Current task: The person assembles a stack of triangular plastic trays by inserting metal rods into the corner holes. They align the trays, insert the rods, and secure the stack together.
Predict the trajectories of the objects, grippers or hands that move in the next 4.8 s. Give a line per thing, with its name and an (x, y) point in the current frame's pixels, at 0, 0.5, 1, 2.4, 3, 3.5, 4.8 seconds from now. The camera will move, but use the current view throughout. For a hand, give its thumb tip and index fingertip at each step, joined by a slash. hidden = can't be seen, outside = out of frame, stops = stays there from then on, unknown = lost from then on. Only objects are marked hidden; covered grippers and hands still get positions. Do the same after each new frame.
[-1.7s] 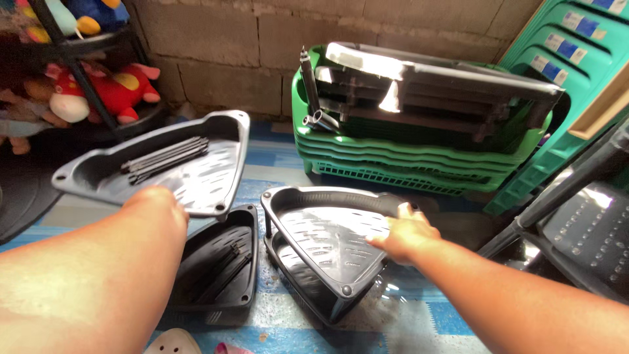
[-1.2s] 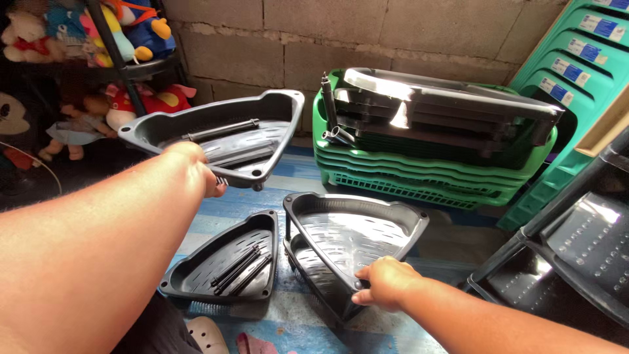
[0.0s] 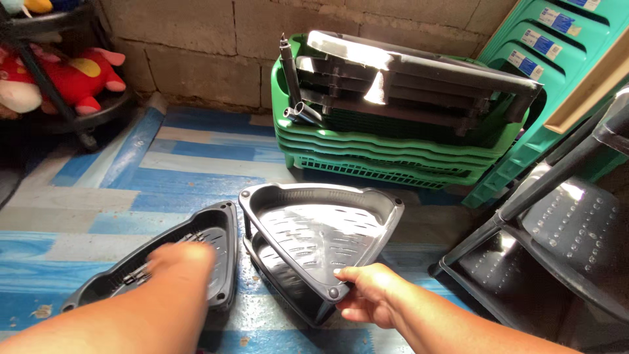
black triangular tray with capped corners: (319, 231) (318, 228) (320, 228) (340, 242) (349, 241) (342, 254) (332, 264)
black triangular base tray with upright rods: (290, 283) (290, 283) (290, 283) (309, 296) (311, 296) (311, 299) (306, 291)
left hand: (233, 200)/(237, 221) (324, 268)/(332, 283) (328, 312)/(330, 302) (250, 225)/(255, 220) (266, 251)/(268, 243) (268, 252)/(273, 245) (274, 233)/(271, 217)
right hand: (337, 272)/(337, 288) (336, 268)/(333, 284) (331, 274)/(335, 292) (287, 263)/(298, 237) (285, 261)/(297, 251) (392, 211)/(414, 188) (397, 214)/(388, 216)

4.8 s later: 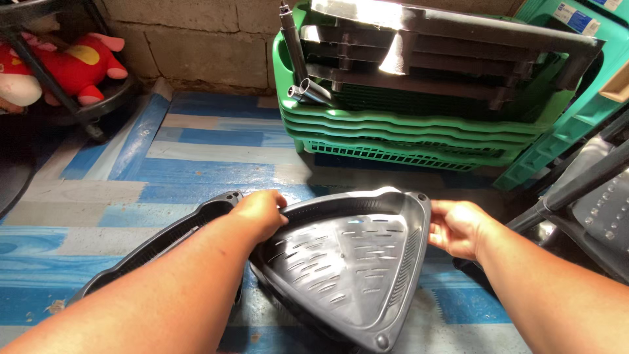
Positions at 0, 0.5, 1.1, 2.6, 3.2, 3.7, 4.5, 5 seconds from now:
black triangular tray holding loose rods: (167, 244) (167, 244) (167, 244) (167, 244) (167, 244) (167, 244) (172, 257) (140, 232)
black triangular tray with capped corners: (349, 258) (335, 258) (351, 263) (281, 198) (312, 193) (286, 202) (278, 200) (278, 200)
left hand: (285, 224)/(282, 206) (271, 211)/(273, 201) (345, 212)/(346, 190) (237, 170)/(235, 180) (268, 173)/(269, 190) (229, 168)/(230, 172) (188, 201)/(192, 202) (185, 200)/(192, 202)
right hand: (423, 202)/(412, 205) (404, 223)/(395, 210) (407, 221)/(400, 223) (347, 154)/(331, 172) (373, 177)/(365, 201) (367, 194)/(358, 212) (309, 247)/(315, 235) (333, 243)/(331, 243)

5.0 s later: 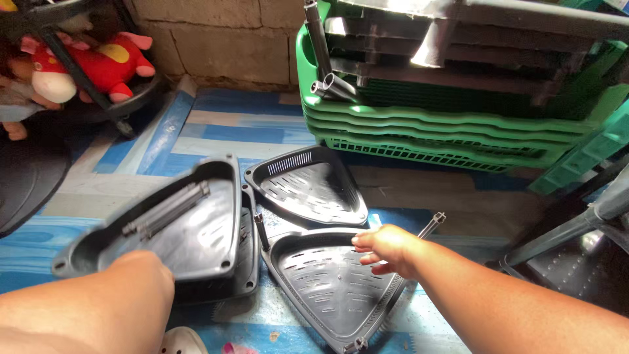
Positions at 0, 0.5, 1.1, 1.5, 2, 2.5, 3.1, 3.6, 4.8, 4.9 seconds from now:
black triangular tray holding loose rods: (172, 224) (200, 153) (325, 203) (390, 202) (381, 230) (358, 224) (345, 227) (342, 230) (349, 229) (347, 229)
left hand: (211, 195)/(218, 197) (200, 175)/(212, 176) (243, 167)/(222, 172) (225, 154)/(238, 156) (246, 161)/(257, 168) (244, 180)/(253, 184) (251, 186)/(257, 195) (260, 182)/(266, 196) (270, 200)/(266, 208) (269, 195)/(270, 203)
right hand: (355, 241)/(353, 241) (318, 163)/(321, 168) (395, 177)/(390, 186) (472, 190)/(467, 200) (461, 210)/(455, 221) (446, 216)/(440, 226) (432, 222)/(425, 234) (427, 228)/(420, 239) (424, 239)/(418, 247) (422, 238)/(417, 247)

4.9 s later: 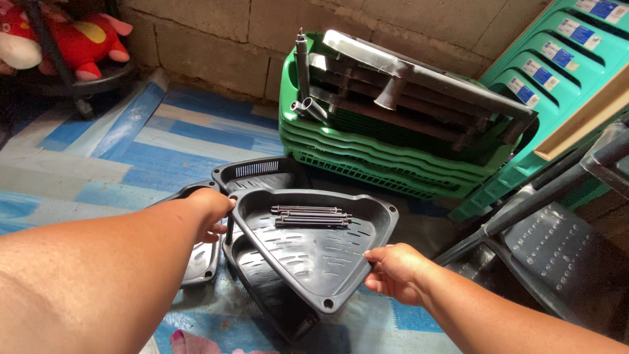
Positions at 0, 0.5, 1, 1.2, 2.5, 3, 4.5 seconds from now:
black triangular tray holding loose rods: (313, 239) (311, 233) (313, 224) (313, 218) (313, 212) (311, 216) (297, 215)
left hand: (234, 201)/(234, 209) (289, 242)/(263, 274) (298, 253)/(292, 261) (297, 245)/(292, 251) (312, 239)/(305, 264) (308, 261)/(306, 273) (263, 241)/(262, 258)
right hand: (367, 253)/(362, 260) (364, 247)/(362, 253) (361, 243)/(358, 248) (362, 239)/(356, 242) (353, 233)/(346, 242) (348, 248)/(339, 257) (340, 253)/(335, 252)

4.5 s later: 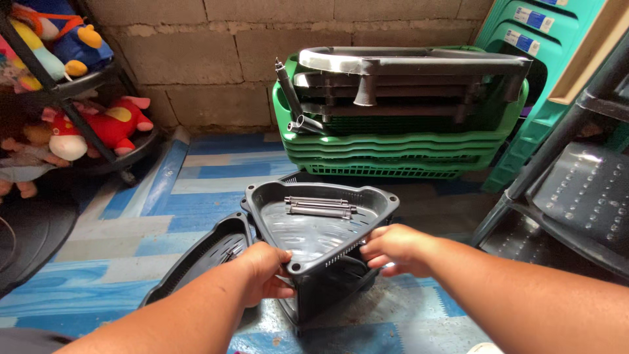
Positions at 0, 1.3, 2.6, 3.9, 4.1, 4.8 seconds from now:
black triangular tray holding loose rods: (316, 221) (317, 234) (315, 237) (329, 248) stops
left hand: (290, 251)/(293, 267) (289, 276)/(297, 290) (301, 277)/(273, 271) (347, 306)/(320, 266) (326, 272)/(290, 227) (306, 273)/(266, 219)
right hand: (365, 248)/(362, 249) (395, 209)/(387, 215) (393, 209)/(388, 211) (388, 219)/(406, 191) (365, 232)/(389, 191) (364, 253)/(388, 196)

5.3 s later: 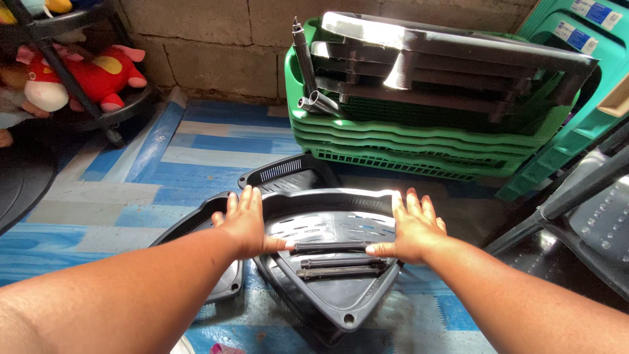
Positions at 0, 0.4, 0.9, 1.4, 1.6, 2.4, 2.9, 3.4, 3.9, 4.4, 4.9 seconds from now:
black triangular tray holding loose rods: (334, 251) (341, 257) (356, 267) (352, 270) (351, 271) (353, 267) (355, 266) (355, 262) (337, 240) (324, 209) (322, 206)
black triangular tray with capped corners: (290, 177) (290, 177) (290, 177) (290, 177) (313, 169) (292, 171) (238, 164) (149, 133) (129, 80) (128, 75) (133, 83)
black triangular base tray with upright rods: (313, 315) (313, 315) (313, 315) (313, 315) (313, 315) (313, 315) (313, 315) (313, 315) (299, 291) (284, 260) (279, 262)
left hand: (295, 251)/(255, 186) (296, 234)/(264, 196) (274, 206)/(279, 204) (280, 203)/(284, 213) (277, 201)/(280, 210) (255, 183)/(259, 186) (198, 173)/(204, 172) (138, 128)/(148, 128) (88, 68)/(102, 71) (77, 52)/(91, 56) (83, 51)/(94, 57)
right hand: (368, 255)/(398, 191) (393, 221)/(410, 191) (430, 217)/(429, 214) (429, 218)/(426, 217) (427, 218)/(424, 217) (428, 216)/(425, 214) (433, 225)/(437, 246) outside/(348, 300) (335, 329)/(340, 311) (304, 290)/(312, 260) (302, 281)/(308, 262)

